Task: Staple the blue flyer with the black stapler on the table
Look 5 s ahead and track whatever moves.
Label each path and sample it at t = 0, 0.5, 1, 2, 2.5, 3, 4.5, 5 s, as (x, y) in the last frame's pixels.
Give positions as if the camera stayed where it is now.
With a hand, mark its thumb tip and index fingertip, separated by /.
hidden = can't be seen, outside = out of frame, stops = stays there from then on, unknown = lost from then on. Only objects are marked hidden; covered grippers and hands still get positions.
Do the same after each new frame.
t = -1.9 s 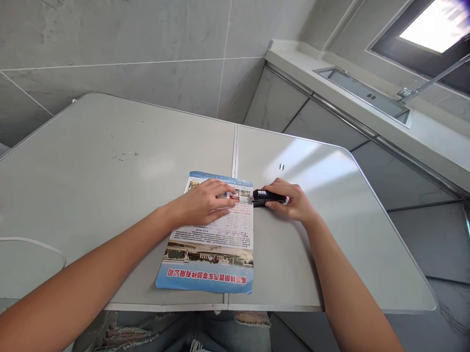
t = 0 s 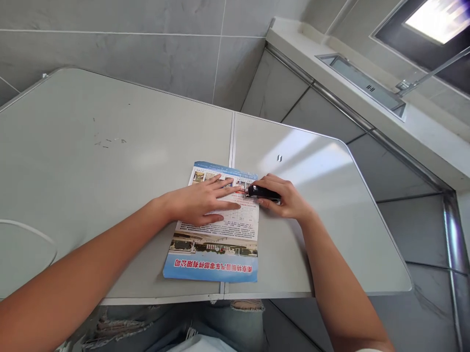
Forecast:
blue flyer: (217, 225) (217, 225) (217, 225) (217, 225) (217, 225) (249, 227) (298, 224) (294, 225)
black stapler: (264, 194) (262, 194) (260, 193) (269, 194) (274, 173) (237, 208) (285, 211) (279, 212)
left hand: (222, 217)/(240, 209) (229, 217)/(247, 203) (230, 218)/(248, 206) (226, 218)/(244, 207) (183, 140)/(186, 176) (170, 131)/(163, 161) (217, 162)/(212, 172) (268, 177)/(265, 178)
right hand: (258, 201)/(250, 188) (255, 199)/(247, 190) (254, 198)/(246, 192) (261, 200)/(256, 191) (266, 176)/(277, 184) (235, 212)/(241, 215) (297, 216)/(298, 229) (272, 252)/(288, 233)

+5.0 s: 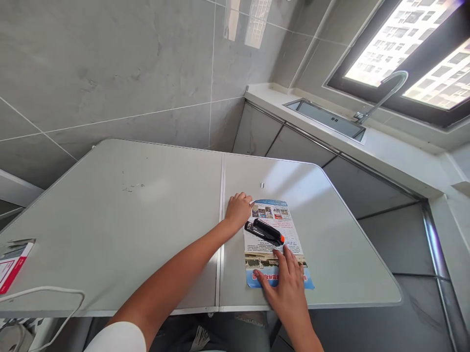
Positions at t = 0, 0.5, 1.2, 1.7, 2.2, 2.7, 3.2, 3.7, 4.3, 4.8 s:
blue flyer: (275, 242) (257, 241) (259, 237) (255, 241) (243, 243) (191, 238) (172, 239) (167, 245) stops
black stapler: (264, 232) (247, 235) (248, 232) (243, 236) (231, 238) (178, 232) (161, 234) (155, 237) stops
small strip of staples: (262, 186) (262, 186) (262, 186) (262, 186) (262, 186) (262, 186) (262, 186) (262, 186) (257, 190) (198, 181)
left hand: (253, 203)/(252, 203) (232, 204)/(231, 207) (234, 205)/(237, 202) (235, 203)/(235, 203) (222, 203)/(224, 204) (179, 196)/(178, 201) (167, 200)/(172, 196) (166, 201)/(169, 200) stops
right hand: (261, 268)/(274, 250) (255, 283)/(254, 254) (266, 285)/(256, 284) (260, 282)/(250, 283) (243, 286)/(232, 289) (165, 286)/(162, 289) (137, 291)/(137, 290) (203, 241)/(201, 247) (255, 192)/(253, 191) (200, 182)/(195, 181)

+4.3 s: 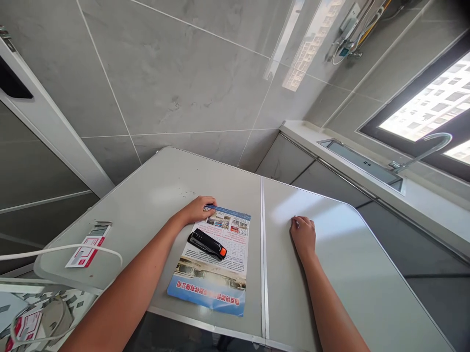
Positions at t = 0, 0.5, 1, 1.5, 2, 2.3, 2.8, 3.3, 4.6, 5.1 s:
blue flyer: (217, 256) (217, 256) (217, 256) (217, 256) (217, 256) (217, 256) (218, 251) (216, 249) (264, 266) (262, 270)
black stapler: (208, 244) (208, 244) (208, 244) (208, 244) (208, 244) (208, 244) (208, 244) (207, 242) (259, 260) (263, 261)
small strip of staples: (295, 219) (240, 198) (223, 194) stops
left hand: (214, 212)/(216, 212) (214, 211)/(216, 211) (213, 211)/(217, 212) (213, 209)/(218, 208) (218, 209)/(222, 207) (219, 207)/(222, 209) (219, 206)/(220, 209) (218, 203)/(218, 207) (257, 219)/(259, 218) (255, 230)/(263, 232)
right hand: (294, 221)/(290, 219) (243, 199)/(237, 198) (230, 198)/(224, 199) (295, 243)/(293, 242) (304, 253)/(301, 252) (298, 256)/(294, 256) (248, 293)/(246, 283) (240, 288)/(235, 278) (293, 315)/(286, 313) (300, 289)/(294, 281)

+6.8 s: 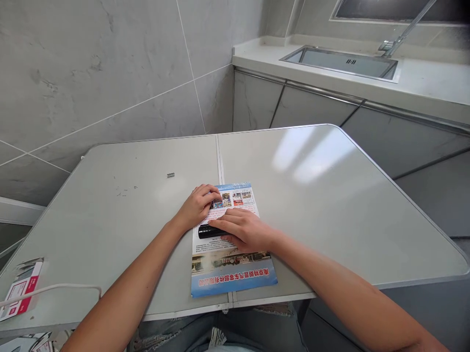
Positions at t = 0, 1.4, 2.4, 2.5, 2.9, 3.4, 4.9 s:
black stapler: (219, 231) (220, 232) (223, 228) (224, 229) (235, 202) (243, 190) (231, 216)
right hand: (224, 236)/(210, 225) (227, 235)/(212, 227) (230, 238)/(221, 221) (231, 236)/(226, 226) (241, 211)/(240, 206) (245, 198)/(248, 196) (253, 213)/(238, 211)

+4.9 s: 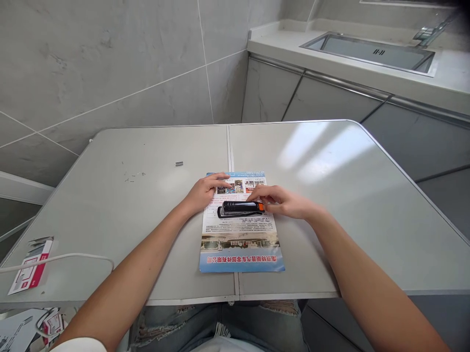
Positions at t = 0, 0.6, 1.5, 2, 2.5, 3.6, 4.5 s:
black stapler: (241, 208) (240, 208) (248, 193) (248, 191) (250, 189) (239, 220) (241, 219)
small strip of staples: hidden hidden hidden (218, 182) (221, 181) (230, 188) (232, 194)
left hand: (213, 188)/(232, 189) (213, 187)/(232, 189) (222, 190)/(229, 178) (222, 185)/(231, 183) (220, 181)/(226, 185) (227, 187)/(228, 202) (232, 195)/(226, 206)
right hand: (264, 207)/(248, 204) (261, 202)/(249, 199) (261, 194)/(243, 193) (257, 194)/(240, 195) (261, 190)/(245, 192) (249, 214)/(234, 204) (248, 201)/(233, 199)

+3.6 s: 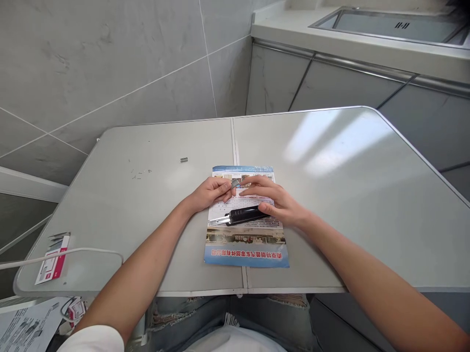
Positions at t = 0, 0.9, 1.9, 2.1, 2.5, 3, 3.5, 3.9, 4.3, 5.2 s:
black stapler: (246, 215) (247, 214) (247, 214) (247, 214) (247, 214) (248, 214) (258, 185) stops
small strip of staples: (184, 159) (184, 159) hidden hidden hidden hidden hidden hidden (236, 183) hidden
small strip of staples: (236, 183) (238, 189) (289, 158) (289, 156) (290, 156) (294, 150) stops
left hand: (233, 182)/(234, 198) (237, 190)/(232, 201) (191, 167)/(191, 157) (189, 169)/(193, 160) (190, 168)/(196, 166) (206, 166)/(211, 168) (214, 174)/(222, 173) (223, 178)/(232, 171) (232, 186)/(237, 182) (234, 191)/(239, 190)
right hand: (256, 209)/(241, 199) (254, 195)/(239, 194) (296, 162)/(288, 161) (294, 164)/(287, 158) (293, 166)/(283, 161) (263, 223)/(249, 204) (259, 191)/(256, 183) stops

